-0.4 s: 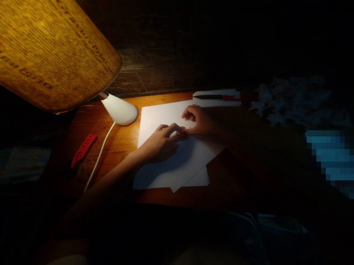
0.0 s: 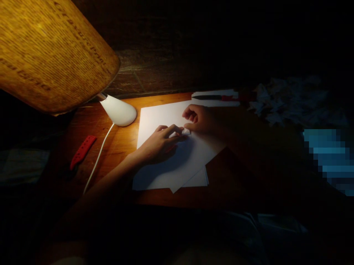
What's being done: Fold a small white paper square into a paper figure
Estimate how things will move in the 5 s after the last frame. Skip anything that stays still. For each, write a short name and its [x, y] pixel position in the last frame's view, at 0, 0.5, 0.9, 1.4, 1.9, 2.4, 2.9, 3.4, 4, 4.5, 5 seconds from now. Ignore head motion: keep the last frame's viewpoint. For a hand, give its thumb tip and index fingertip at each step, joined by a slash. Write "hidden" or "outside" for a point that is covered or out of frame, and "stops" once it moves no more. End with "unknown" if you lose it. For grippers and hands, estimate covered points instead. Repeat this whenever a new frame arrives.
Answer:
right hand: [184, 127]/[184, 119] [184, 128]/[183, 119] [185, 126]/[184, 118] [185, 126]/[184, 119] [185, 126]/[183, 119] [184, 132]/[184, 131] [184, 133]/[184, 132] [183, 134]/[184, 132] [183, 134]/[183, 131] [184, 134]/[183, 135] [185, 135]/[188, 137]

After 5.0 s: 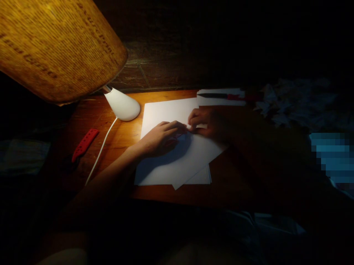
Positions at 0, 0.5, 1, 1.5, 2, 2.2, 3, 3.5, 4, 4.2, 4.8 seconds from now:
right hand: [190, 133]/[193, 134] [191, 133]/[193, 135] [192, 132]/[195, 134] [193, 131]/[192, 135] [198, 128]/[193, 136] [198, 128]/[194, 134] [191, 133]/[189, 121] stops

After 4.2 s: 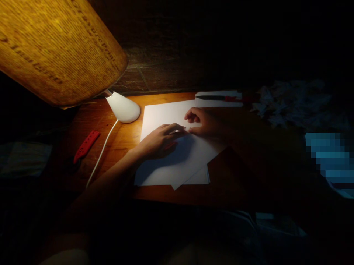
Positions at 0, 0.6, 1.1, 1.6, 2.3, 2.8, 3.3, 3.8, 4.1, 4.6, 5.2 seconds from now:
left hand: [175, 142]/[189, 134] [179, 138]/[183, 140] [177, 143]/[186, 141] [176, 142]/[186, 141] [176, 142]/[186, 141] [176, 143]/[184, 142] [176, 142]/[184, 141] [176, 142]/[185, 141] [176, 142]/[186, 140] [175, 144]/[186, 138] [174, 143]/[187, 136]

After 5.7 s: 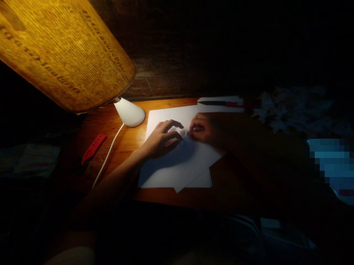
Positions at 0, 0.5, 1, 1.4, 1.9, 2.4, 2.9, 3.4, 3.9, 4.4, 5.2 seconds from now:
left hand: [179, 140]/[181, 139] [181, 140]/[179, 132] [177, 133]/[175, 129] [177, 133]/[173, 126] [177, 133]/[178, 125] [176, 139]/[184, 139] [179, 143]/[189, 145] [178, 140]/[186, 143] [176, 140]/[184, 143] [180, 145]/[189, 147] [176, 140]/[183, 142]
right hand: [190, 135]/[191, 133] [189, 134]/[193, 134] [191, 123]/[195, 119] [186, 133]/[186, 123] [187, 134]/[185, 129] [186, 132]/[186, 128] [186, 135]/[183, 126] [187, 134]/[184, 127] [187, 134]/[186, 129] [188, 131]/[186, 129] [187, 131]/[190, 133]

